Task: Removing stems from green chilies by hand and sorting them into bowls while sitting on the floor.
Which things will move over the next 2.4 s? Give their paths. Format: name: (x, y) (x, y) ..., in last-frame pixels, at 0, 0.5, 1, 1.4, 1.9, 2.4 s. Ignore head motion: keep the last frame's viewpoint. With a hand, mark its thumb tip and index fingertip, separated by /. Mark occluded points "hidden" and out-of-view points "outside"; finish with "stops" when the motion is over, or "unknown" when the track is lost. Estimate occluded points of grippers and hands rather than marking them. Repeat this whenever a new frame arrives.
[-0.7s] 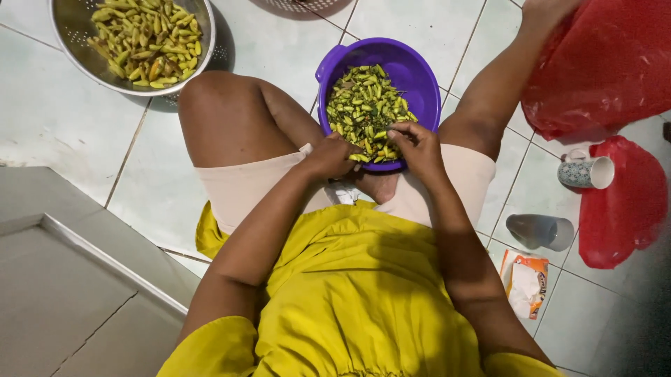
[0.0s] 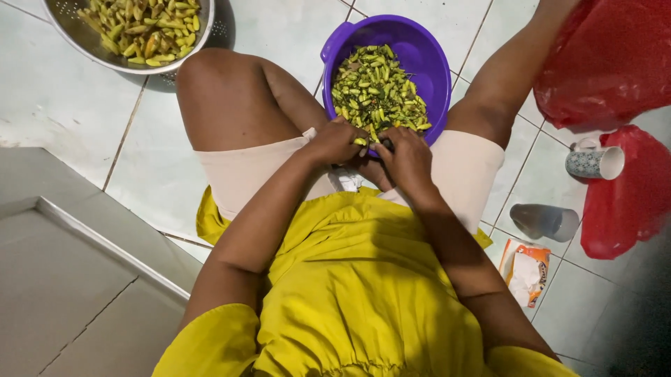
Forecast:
right hand: (377, 149)/(384, 141) (361, 149)/(364, 135) (391, 30)/(394, 11) (394, 103)/(395, 96) (400, 128)/(399, 117) (376, 148)/(373, 140)

